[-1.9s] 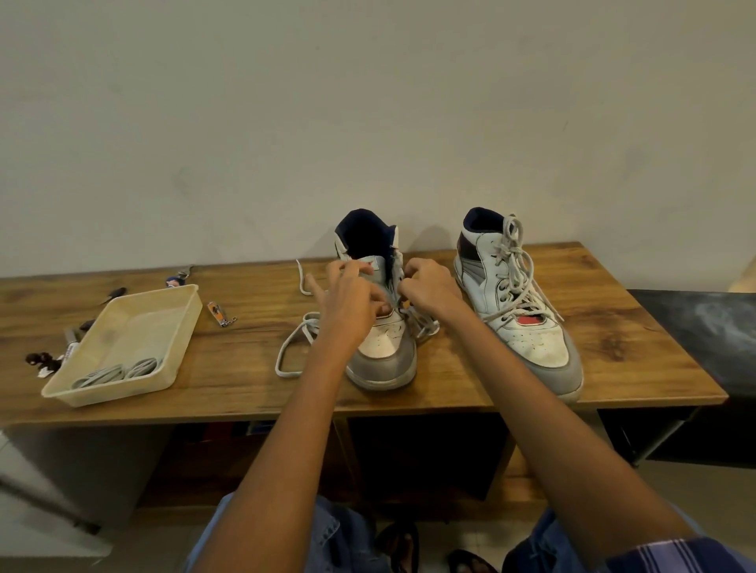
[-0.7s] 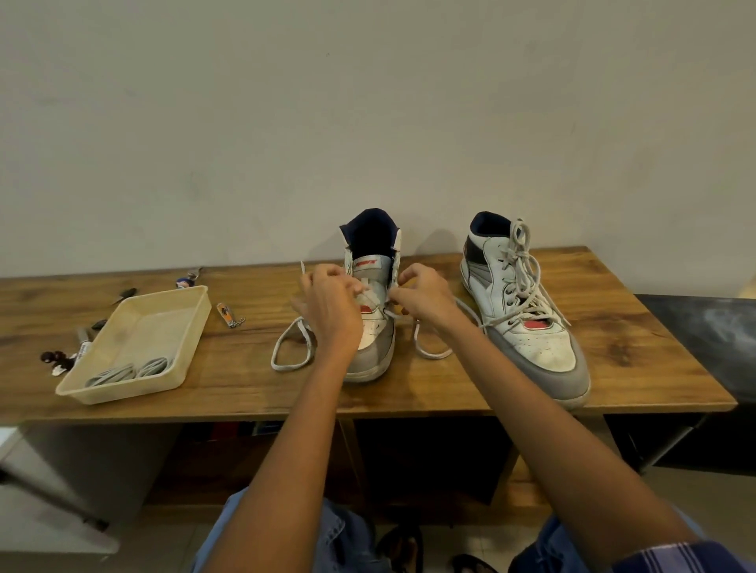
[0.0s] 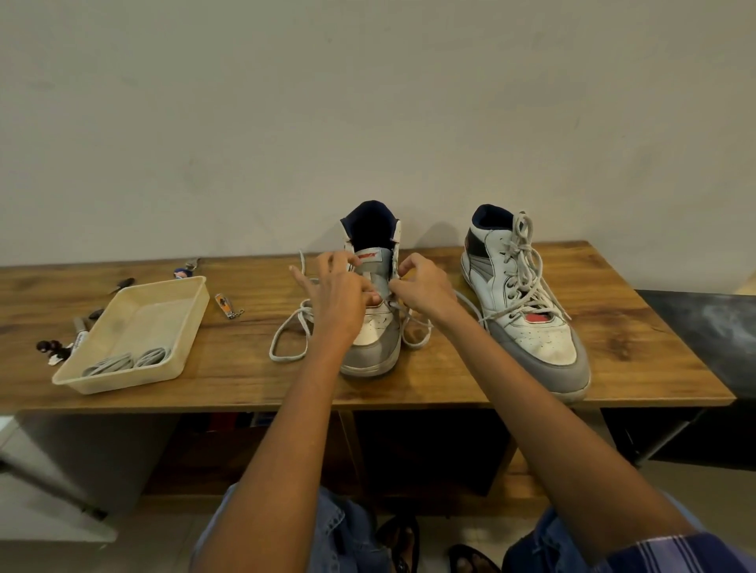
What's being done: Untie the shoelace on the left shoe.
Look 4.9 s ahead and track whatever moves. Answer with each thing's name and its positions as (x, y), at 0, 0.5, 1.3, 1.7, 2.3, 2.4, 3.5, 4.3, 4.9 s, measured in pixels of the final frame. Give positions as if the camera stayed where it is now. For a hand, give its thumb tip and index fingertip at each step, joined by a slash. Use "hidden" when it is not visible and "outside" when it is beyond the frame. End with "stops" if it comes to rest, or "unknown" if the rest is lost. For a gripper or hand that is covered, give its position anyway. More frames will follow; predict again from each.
off-white shoelace: (378, 300) (348, 284) (348, 283) (378, 301) (359, 276) (337, 270) (353, 271) (330, 299) (366, 294)
left hand: (378, 291)/(374, 285) (313, 241)/(298, 213) (299, 240)/(300, 238) (390, 283)/(381, 285) (330, 238)/(323, 239) (266, 221)/(269, 220) (313, 229)/(314, 236) (272, 228)/(295, 239) (386, 234)/(403, 230)
right hand: (388, 283)/(395, 272) (392, 280)/(399, 271) (386, 286)/(391, 276) (384, 284)/(392, 275) (397, 284)/(398, 275) (395, 286)/(398, 277) (395, 287)/(398, 278) (405, 276)/(406, 272) (378, 254)/(364, 233)

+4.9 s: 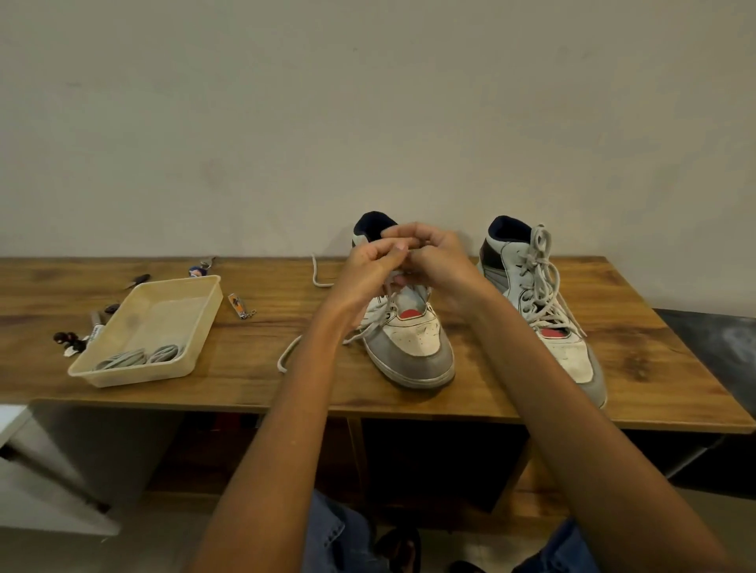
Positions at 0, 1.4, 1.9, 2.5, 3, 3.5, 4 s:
white and grey high-top sneaker: (400, 313) (407, 312) (382, 316) stops
off-white shoelace: (380, 301) (426, 292) (394, 296) (451, 248) (380, 293) (389, 295) (429, 260)
left hand: (403, 242)/(420, 239) (413, 305)/(390, 288) (377, 305)/(363, 297) (370, 311)/(360, 304) (362, 288)/(351, 308) (354, 295)/(347, 310) (359, 292)/(356, 310)
right hand: (394, 262)/(381, 240) (423, 245)/(419, 259) (378, 304)/(395, 314) (493, 198)/(483, 219) (362, 292)/(381, 276) (387, 285)/(392, 292) (417, 227)/(426, 235)

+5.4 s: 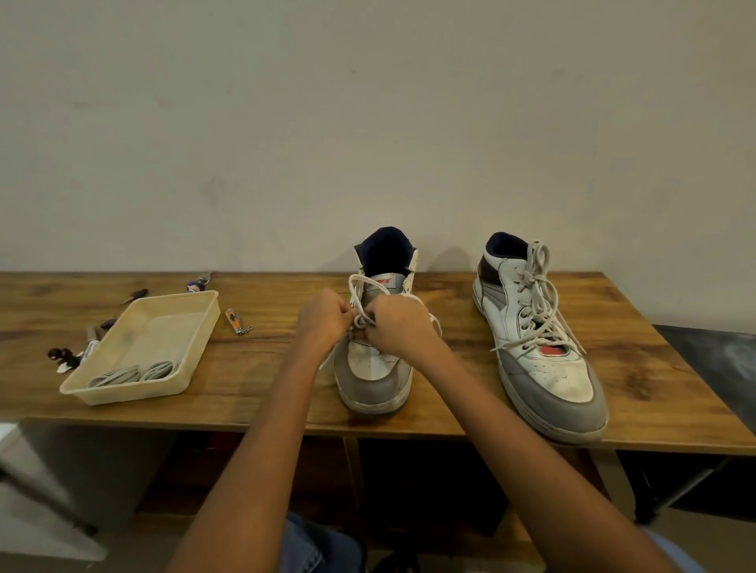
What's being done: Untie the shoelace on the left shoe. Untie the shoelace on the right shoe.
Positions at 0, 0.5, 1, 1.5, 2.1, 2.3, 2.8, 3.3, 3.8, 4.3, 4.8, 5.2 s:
white and grey high-top sneaker: (539, 338) (539, 338) (539, 338) (539, 338) (539, 338) (539, 338) (539, 338) (539, 338) (539, 338) (532, 343) (519, 340) (513, 341)
off-white shoelace: (366, 300) (443, 237) (441, 223) (277, 216) (297, 301) (289, 301) (298, 309) stops
off-white shoelace: (542, 312) (542, 312) (542, 312) (542, 312) (542, 312) (542, 312) (542, 312) (542, 312) (532, 293) (526, 299) (533, 293) (513, 305)
left hand: (357, 308)/(357, 319) (353, 310)/(350, 329) (356, 312)/(355, 333) (242, 325)/(231, 330) (265, 334)/(266, 330) (261, 333)/(258, 324) (250, 329)/(243, 326) (355, 274)/(355, 253) (544, 293)/(530, 286) (518, 300)/(503, 272) (517, 304)/(497, 248) (515, 303)/(497, 249)
right hand: (361, 320)/(371, 319) (429, 216)/(430, 227) (437, 186)/(429, 201) (268, 188)/(268, 207) (311, 288)/(316, 276) (299, 302)/(306, 281) (313, 280)/(305, 262) (524, 208)/(513, 198) (541, 308)/(530, 292) (519, 292)/(526, 284) outside (538, 285)/(537, 262)

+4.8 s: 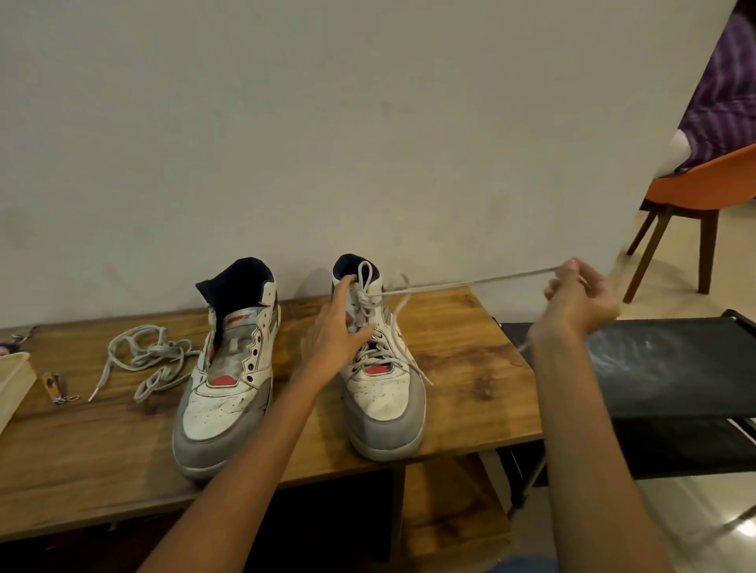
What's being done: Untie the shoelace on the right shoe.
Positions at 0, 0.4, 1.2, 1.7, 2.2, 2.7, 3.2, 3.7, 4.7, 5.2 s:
off-white shoelace: (384, 313) (370, 326) (396, 309) (384, 314) (383, 329) (371, 323) (362, 309) (357, 297) (373, 320) (369, 311)
left hand: (374, 324)/(350, 271) (371, 324)/(350, 272) (373, 323)/(358, 277) (376, 297)/(363, 286) (366, 304)/(365, 292) (352, 277)/(354, 281) (337, 253)/(331, 233) (305, 226)/(296, 206) (337, 303)/(320, 310) (292, 312)/(279, 281)
right hand: (565, 263)/(570, 259) (387, 305)/(387, 282) (452, 268)/(448, 265) (395, 268)/(394, 270) (414, 320)/(423, 304) (371, 217)/(375, 219) (358, 293)/(374, 280) (363, 275)/(374, 245) (390, 280)/(398, 280) (422, 257)/(434, 254)

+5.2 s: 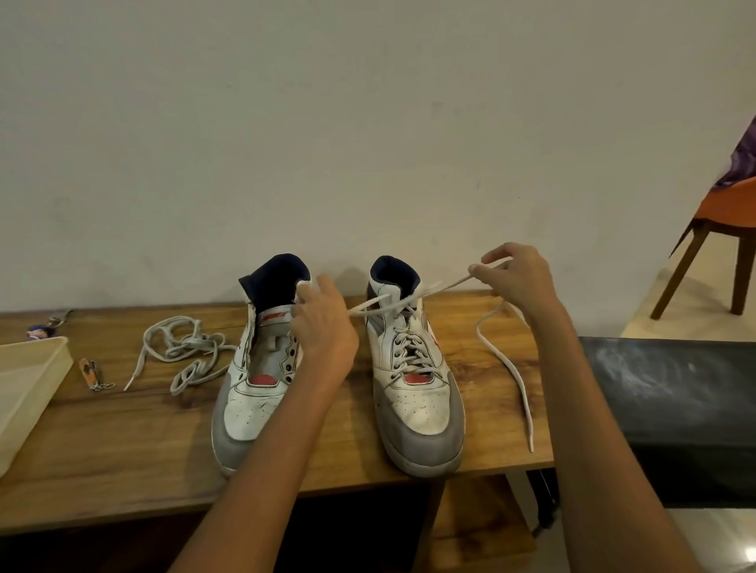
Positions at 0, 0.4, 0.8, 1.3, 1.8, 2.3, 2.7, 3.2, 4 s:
white and grey high-top sneaker: (412, 369) (414, 370) (413, 369) (417, 376) (417, 379) (416, 380) (431, 381) (417, 379) (419, 382)
off-white shoelace: (410, 317) (416, 332) (413, 333) (414, 357) (415, 357) (413, 364) (426, 357) (403, 328) (410, 346)
left hand: (332, 314)/(321, 281) (406, 312)/(395, 310) (404, 356)/(399, 334) (417, 293)/(412, 276) (410, 304)/(417, 294) (426, 302)/(422, 300) (426, 293)/(413, 271) (351, 261)/(341, 263) (347, 236)/(344, 228)
right hand: (468, 264)/(481, 262) (418, 295)/(428, 289) (413, 284)/(426, 277) (422, 297)/(415, 295) (438, 298)/(435, 294) (434, 299)/(429, 297) (436, 298)/(432, 301) (436, 298)/(434, 303) (429, 295)/(429, 303)

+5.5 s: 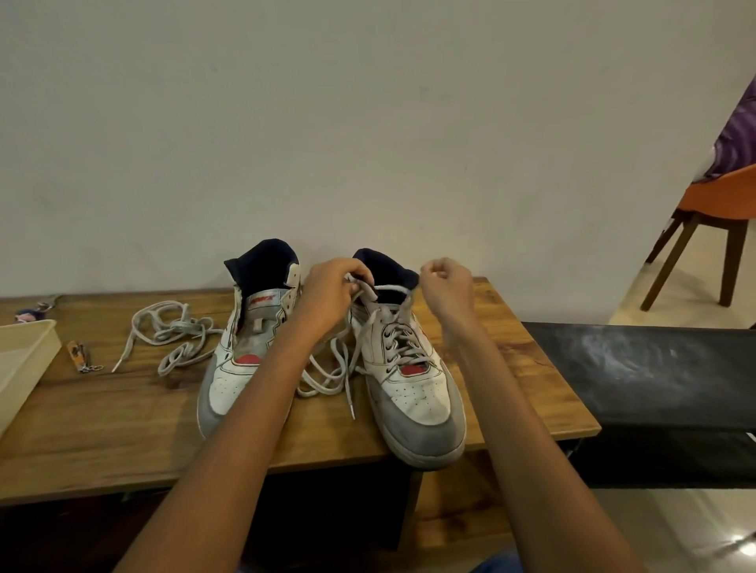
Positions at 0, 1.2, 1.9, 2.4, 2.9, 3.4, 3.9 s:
left hand: (354, 284)/(373, 284) (356, 283)/(371, 276) (357, 286)/(371, 276) (365, 274)/(377, 274) (364, 283)/(377, 286) (378, 282)/(378, 274) (392, 296)/(389, 288)
right hand: (422, 272)/(410, 270) (391, 262)/(392, 250) (402, 268)/(393, 270) (434, 283)/(450, 284) (416, 291)/(417, 305) (412, 295)/(412, 305) (404, 294)/(406, 300)

